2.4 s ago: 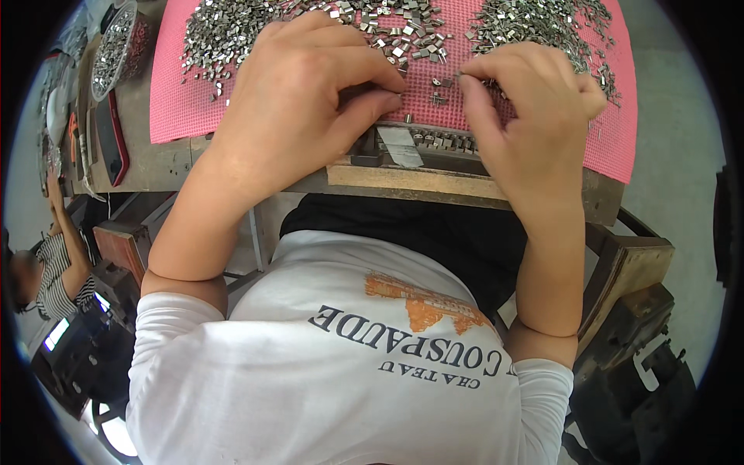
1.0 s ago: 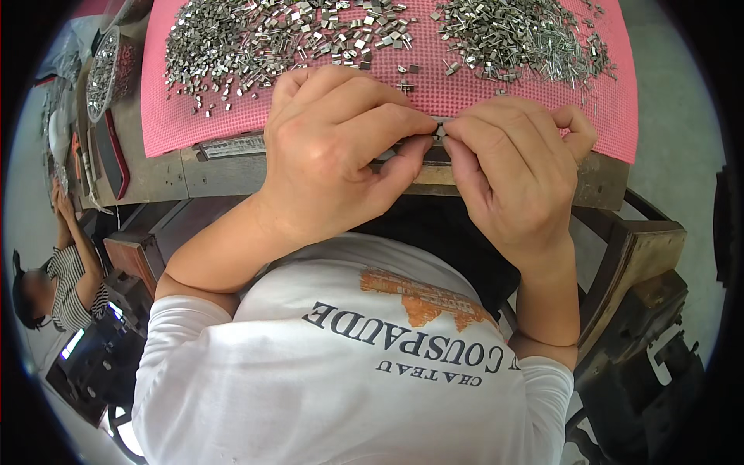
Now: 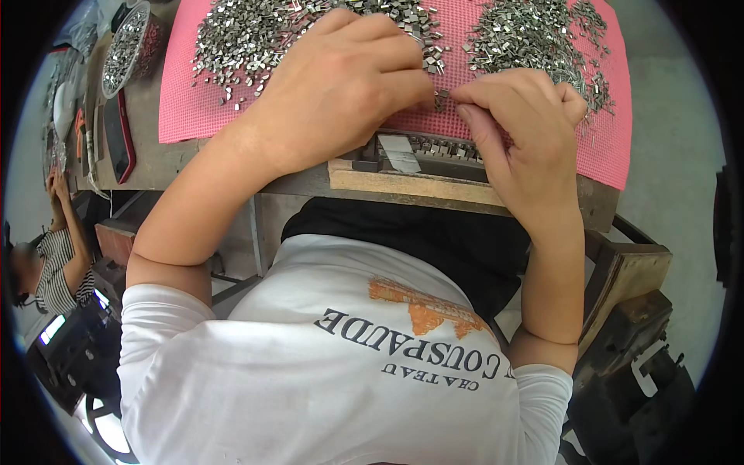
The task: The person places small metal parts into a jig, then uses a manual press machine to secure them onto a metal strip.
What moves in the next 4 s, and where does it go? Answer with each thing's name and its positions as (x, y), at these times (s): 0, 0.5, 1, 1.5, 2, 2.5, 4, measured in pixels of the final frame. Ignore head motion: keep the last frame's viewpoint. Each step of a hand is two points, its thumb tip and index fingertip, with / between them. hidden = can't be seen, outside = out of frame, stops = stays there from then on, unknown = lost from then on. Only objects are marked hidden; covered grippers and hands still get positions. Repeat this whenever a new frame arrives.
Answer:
left hand: (394, 102)/(419, 95) (384, 89)/(413, 79) (381, 88)/(404, 83) (379, 96)/(396, 83) (369, 107)/(383, 91) (373, 108)/(378, 96) (383, 108)/(392, 96)
right hand: (466, 111)/(463, 100) (464, 104)/(459, 97) (468, 109)/(465, 107) (459, 103)/(463, 99) (452, 101)/(452, 94) (447, 114)/(447, 111) (447, 108)/(447, 100)

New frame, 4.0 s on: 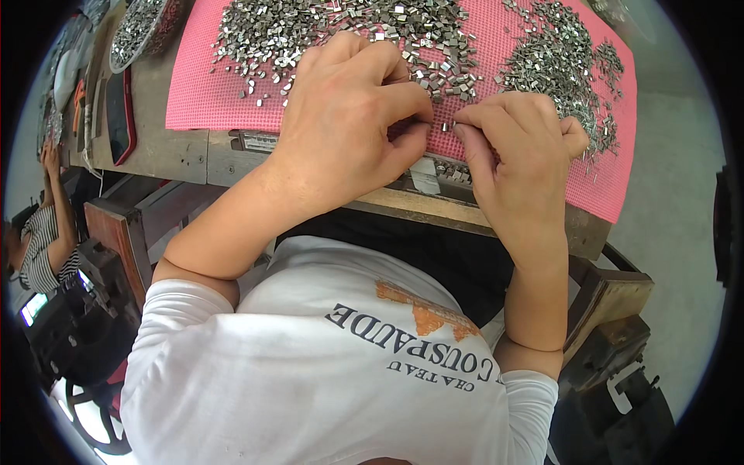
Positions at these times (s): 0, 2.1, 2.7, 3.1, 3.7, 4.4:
left hand: (404, 124)/(415, 114) (441, 177)/(458, 171) (437, 171)/(457, 165) (433, 168)/(460, 154) (432, 183)/(457, 149) (323, 152)/(331, 127)
right hand: (465, 132)/(467, 125) (505, 191)/(508, 183) (475, 177)/(481, 175) (481, 184)/(493, 180) (475, 180)/(484, 179) (447, 165)/(443, 161)

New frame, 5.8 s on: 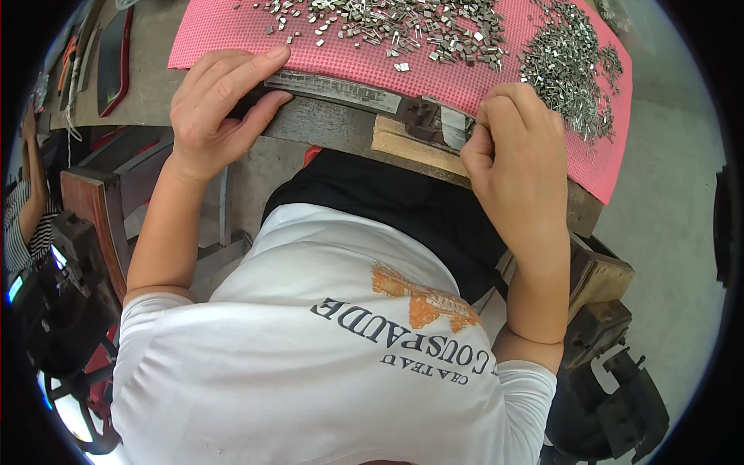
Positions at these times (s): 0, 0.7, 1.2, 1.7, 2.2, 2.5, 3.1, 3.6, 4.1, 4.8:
hinged steel jig: (413, 114) (521, 161) (480, 149) (484, 148) (473, 150) (466, 144) (482, 147) stops
left hand: (280, 90)/(285, 47) (510, 205)/(559, 209) (459, 157)/(489, 132) (465, 154)/(518, 150) (439, 151)/(471, 111) (423, 144)/(456, 117) (454, 92)/(461, 80) (436, 100)/(450, 92) (440, 91)/(449, 86) (409, 123)/(422, 119)
right hand: (483, 130)/(488, 119) (546, 171)/(558, 166) (512, 190)/(547, 160) (490, 208)/(503, 204) (533, 190)/(549, 188) (590, 166)/(595, 161) (584, 134)/(585, 133) (516, 159)/(527, 154) (501, 157)/(515, 155) (504, 161)/(516, 152)

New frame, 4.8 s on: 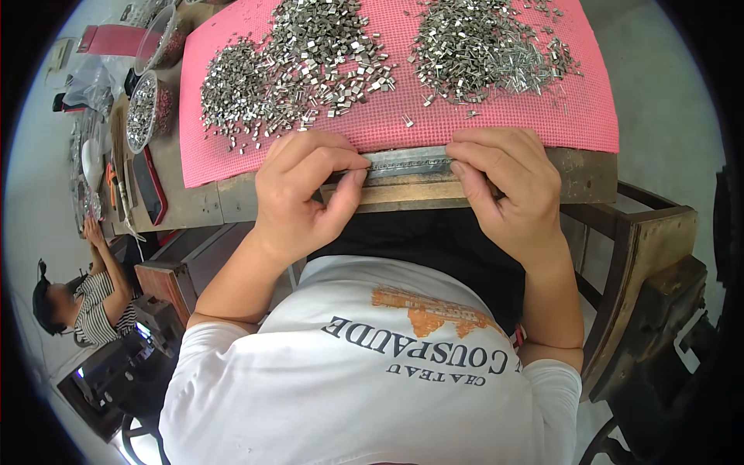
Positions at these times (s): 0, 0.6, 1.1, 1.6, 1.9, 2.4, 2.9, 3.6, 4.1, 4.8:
left hand: (352, 172)/(355, 165) (350, 174)/(355, 166) (354, 174)/(362, 164) (375, 140)/(375, 124) (399, 128)/(397, 117) (415, 112)/(418, 103) (412, 115)/(406, 106) (369, 166)/(372, 159) (365, 174)/(374, 159) (389, 88)/(387, 77)
right hand: (458, 164)/(457, 151) (459, 164)/(459, 152) (458, 166)/(458, 151) (440, 104)/(431, 97) (435, 103)/(435, 100) (468, 158)/(444, 133) (467, 163)/(432, 135) (503, 143)/(497, 104) (504, 127)/(503, 109) (497, 112)/(490, 102)

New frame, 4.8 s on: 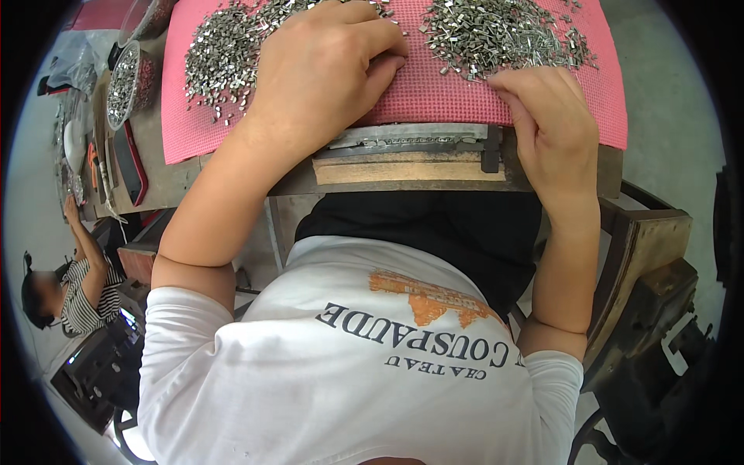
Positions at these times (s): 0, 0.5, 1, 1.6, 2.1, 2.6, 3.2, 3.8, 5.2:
left hand: (395, 59)/(393, 47) (403, 81)/(397, 68) (382, 98)/(388, 88) (366, 144)/(375, 135) (371, 148)/(378, 140) (372, 146)/(378, 130) (315, 90)/(318, 69) (303, 86)/(301, 77) (332, 93)/(329, 85)
right hand: (509, 94)/(504, 84) (531, 86)/(526, 73) (548, 104)/(547, 94) (498, 128)/(494, 119) (462, 141)/(460, 129) (460, 142)/(457, 133) (525, 114)/(523, 90) (514, 97)/(516, 87) (456, 146)/(451, 134)

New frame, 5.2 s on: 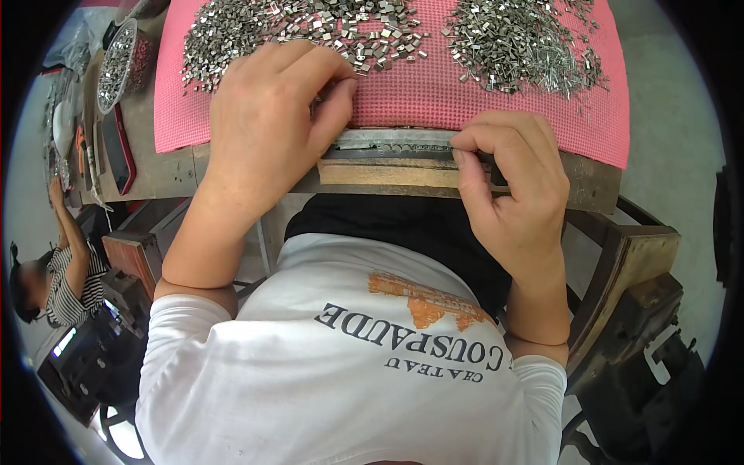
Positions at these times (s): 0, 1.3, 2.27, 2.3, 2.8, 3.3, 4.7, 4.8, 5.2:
left hand: (344, 88)/(341, 79) (269, 77)/(261, 51) (311, 65)/(314, 60) (312, 62)/(315, 56) (346, 98)/(332, 90) (315, 110)/(318, 98) (399, 147)/(404, 140) (396, 147)/(406, 142) (394, 154)/(404, 139)
right hand: (467, 154)/(466, 143) (547, 145)/(550, 128) (576, 129)/(583, 113) (576, 126)/(583, 110) (560, 146)/(557, 128) (571, 147)/(576, 137) (570, 124)/(573, 114) (564, 135)/(569, 125) (477, 157)/(484, 147)

